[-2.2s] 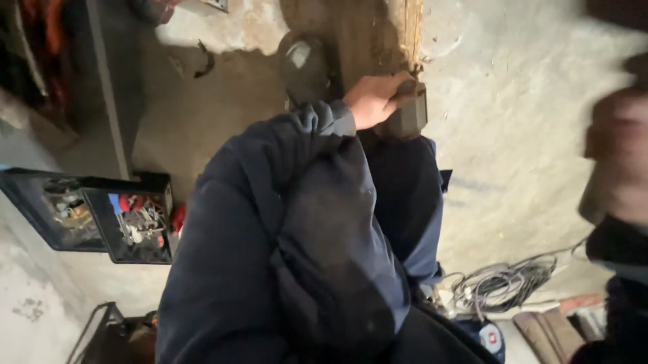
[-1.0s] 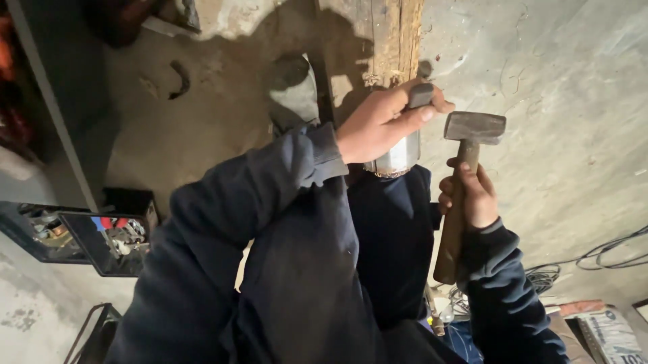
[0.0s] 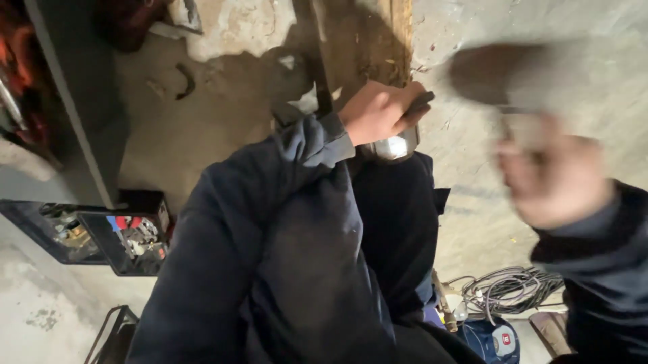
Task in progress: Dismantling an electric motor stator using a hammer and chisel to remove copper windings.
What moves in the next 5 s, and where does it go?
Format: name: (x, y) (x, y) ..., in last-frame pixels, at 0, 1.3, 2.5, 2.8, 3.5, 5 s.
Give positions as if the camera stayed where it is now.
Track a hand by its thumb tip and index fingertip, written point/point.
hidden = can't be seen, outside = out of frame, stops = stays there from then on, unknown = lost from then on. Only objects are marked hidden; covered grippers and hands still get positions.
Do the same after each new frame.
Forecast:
club hammer with wooden handle: (521, 116) (600, 179) (461, 132) (453, 126) (458, 121) (458, 121)
flat steel chisel: (418, 103) (416, 102) (378, 47) (383, 76) (398, 82) (401, 117)
steel motor stator with copper windings: (392, 135) (392, 135) (392, 135) (392, 135) (386, 122) (384, 107)
left hand: (422, 112)/(423, 91) (419, 111)/(415, 99) (399, 63)/(392, 63) (394, 93)/(381, 91) (399, 98)/(391, 85) (406, 121)/(420, 102)
right hand: (539, 137)/(536, 119) (566, 163)/(589, 157) (453, 134)/(452, 133) (445, 133)/(447, 135) (376, 135)/(423, 92) (368, 141)/(417, 92)

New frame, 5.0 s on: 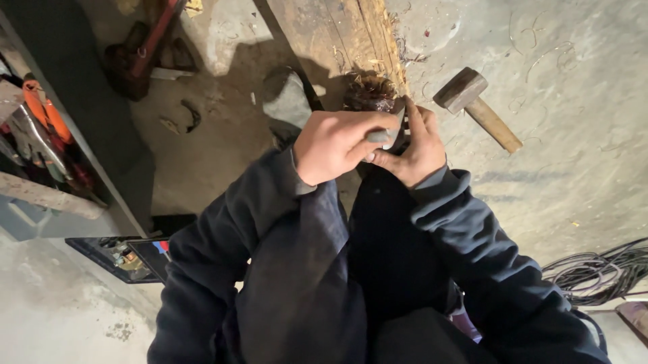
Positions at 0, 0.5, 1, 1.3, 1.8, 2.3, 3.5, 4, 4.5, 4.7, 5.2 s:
club hammer with wooden handle: (479, 110) (470, 117) (480, 145) (499, 200) (448, 174) (487, 175) (553, 231) (452, 173) (467, 113) (470, 110) (471, 103)
flat steel chisel: (378, 135) (392, 141) (395, 146) (395, 148) (388, 145) (389, 147) (382, 138) (296, 67) (319, 68) (340, 78) (363, 94)
left hand: (385, 137)/(393, 117) (397, 144)/(398, 134) (400, 147)/(399, 136) (402, 148)/(403, 135) (396, 144)/(393, 134) (398, 148)/(395, 136) (388, 145)/(389, 133) (317, 79)/(324, 79) (322, 71)/(336, 67) (345, 84)/(357, 83) (372, 101)/(380, 95)
right hand: (369, 156)/(412, 97) (450, 129)/(475, 103) (476, 158)/(482, 156) (485, 232)/(495, 184) (458, 196)/(480, 170) (478, 200)/(483, 176) (542, 248)/(503, 245) (455, 174)/(441, 181) (457, 122)/(462, 129) (460, 118)/(463, 124) (464, 113)/(469, 123)

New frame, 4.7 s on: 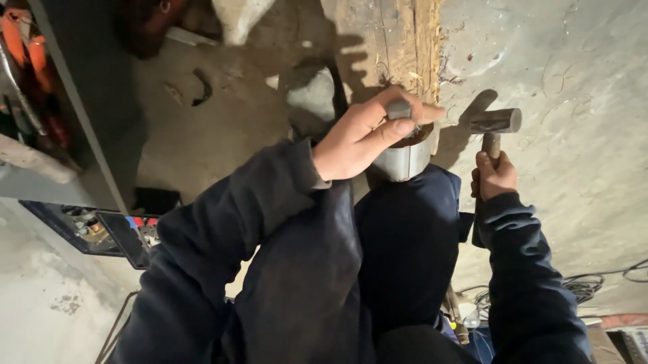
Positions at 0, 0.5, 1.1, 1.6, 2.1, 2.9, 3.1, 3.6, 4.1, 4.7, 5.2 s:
club hammer with wooden handle: (491, 148) (501, 146) (484, 122) (548, 109) (562, 167) (463, 158) stops
flat steel chisel: (399, 111) (412, 129) (418, 124) (413, 118) (393, 119) (384, 129) (384, 129) (341, 104) (418, 159) (411, 150) (415, 146)
steel motor stator with copper windings: (403, 149) (403, 149) (403, 149) (403, 149) (403, 149) (390, 162) (394, 157) (400, 145) (406, 150) (413, 159) (415, 158)
left hand: (406, 122)/(416, 120) (422, 140)/(431, 133) (425, 133)/(434, 117) (421, 131)/(429, 115) (396, 131)/(410, 122) (388, 150)/(387, 129) (387, 151)/(391, 127) (362, 132)/(370, 104) (424, 173)/(437, 151) (417, 161)/(427, 142) (423, 157)/(431, 137)
right hand: (479, 154)/(480, 159) (492, 155)/(492, 164) (483, 157)/(508, 151) (523, 179)/(526, 161) (562, 180)/(534, 174) (415, 179)/(437, 126) (375, 188)/(431, 123) (376, 183)/(439, 121) (382, 176)/(427, 122) (385, 178)/(427, 122) (389, 172)/(428, 117)

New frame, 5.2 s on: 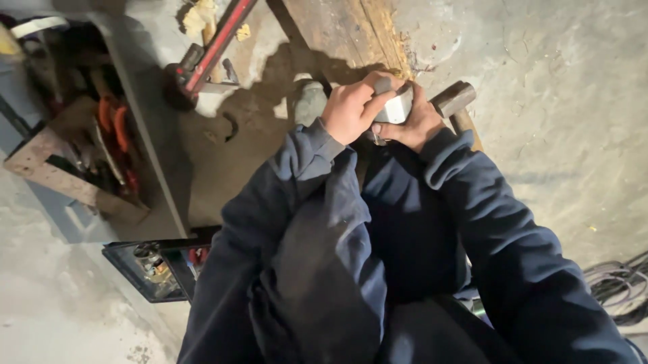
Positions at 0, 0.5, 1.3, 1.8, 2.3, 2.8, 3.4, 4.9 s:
club hammer with wooden handle: (460, 117) (460, 117) (512, 35) outside (433, 73) (411, 79) (479, 52) (456, 86)
flat steel chisel: (382, 87) (378, 83) (390, 80) (388, 79) (388, 80) (381, 73) (290, 46) (330, 60)
steel motor stator with copper windings: (393, 106) (389, 113) (389, 113) (389, 113) (389, 113) (389, 113) (389, 113) (381, 82)
left hand: (391, 94)/(392, 76) (386, 91)/(385, 74) (396, 91)/(394, 69) (394, 91)/(390, 67) (392, 89)/(389, 70) (394, 84)/(391, 62) (294, 46)/(310, 38) (337, 70)/(345, 59)
right hand: (379, 131)/(403, 80) (455, 138)/(474, 124) (507, 81)/(532, 31) (447, 108)/(471, 87) (471, 93)/(490, 67) (456, 97)/(469, 67) (477, 69)/(485, 72) (366, 111)/(413, 43)

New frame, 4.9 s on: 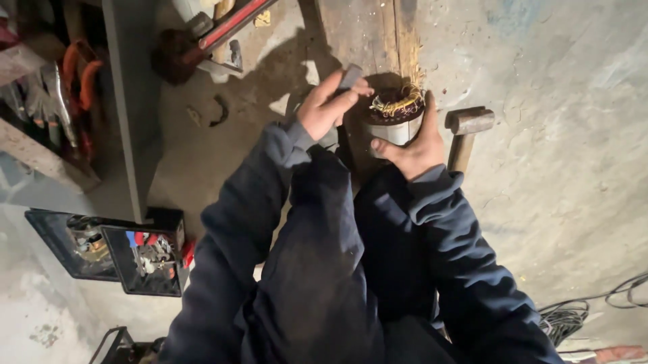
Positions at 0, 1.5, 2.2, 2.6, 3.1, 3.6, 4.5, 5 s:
club hammer with wooden handle: (463, 145) (468, 136) (470, 156) (429, 178) (458, 168) (519, 173) (467, 161) (563, 222)
flat steel chisel: (347, 81) (395, 131) (397, 122) (397, 126) (397, 130) (393, 122) (404, 108) (406, 118)
steel motor stator with copper windings: (395, 120) (383, 155) stops
left hand: (352, 93)/(362, 84) (403, 135)/(413, 124) (405, 134)/(411, 117) (399, 132)/(405, 117) (401, 132)/(407, 114) (398, 131)/(403, 115) (408, 119)/(415, 101) (409, 124)/(414, 106)
right hand: (373, 143)/(432, 91) (457, 144)/(468, 149) (482, 183)/(505, 154) (447, 181)/(468, 166) (479, 176)/(499, 155) (477, 185)/(497, 163) (462, 170)/(453, 167) (478, 173)/(500, 152)

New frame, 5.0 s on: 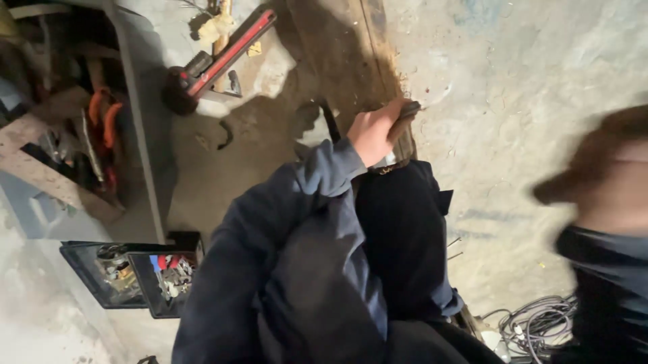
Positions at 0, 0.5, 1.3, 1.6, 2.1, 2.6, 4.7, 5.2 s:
club hammer with wooden handle: (562, 188) (513, 106) (532, 190) (517, 144) (441, 180) (450, 172) hidden hidden
flat steel chisel: (405, 115) (395, 113) (394, 116) (385, 102) (365, 84) (395, 105) (408, 116) (406, 111)
left hand: (408, 120)/(412, 103) (400, 116)/(400, 105) (397, 120)/(401, 107) (389, 108)/(391, 99) (375, 84)/(380, 82) (400, 115)/(405, 101) (411, 122)/(409, 118) (411, 118)/(408, 113)
right hand: (479, 157)/(497, 136) (522, 139)/(543, 115) (441, 144)/(453, 122) (502, 151)/(496, 155) (437, 184)/(431, 184) (444, 179)/(439, 179) unknown

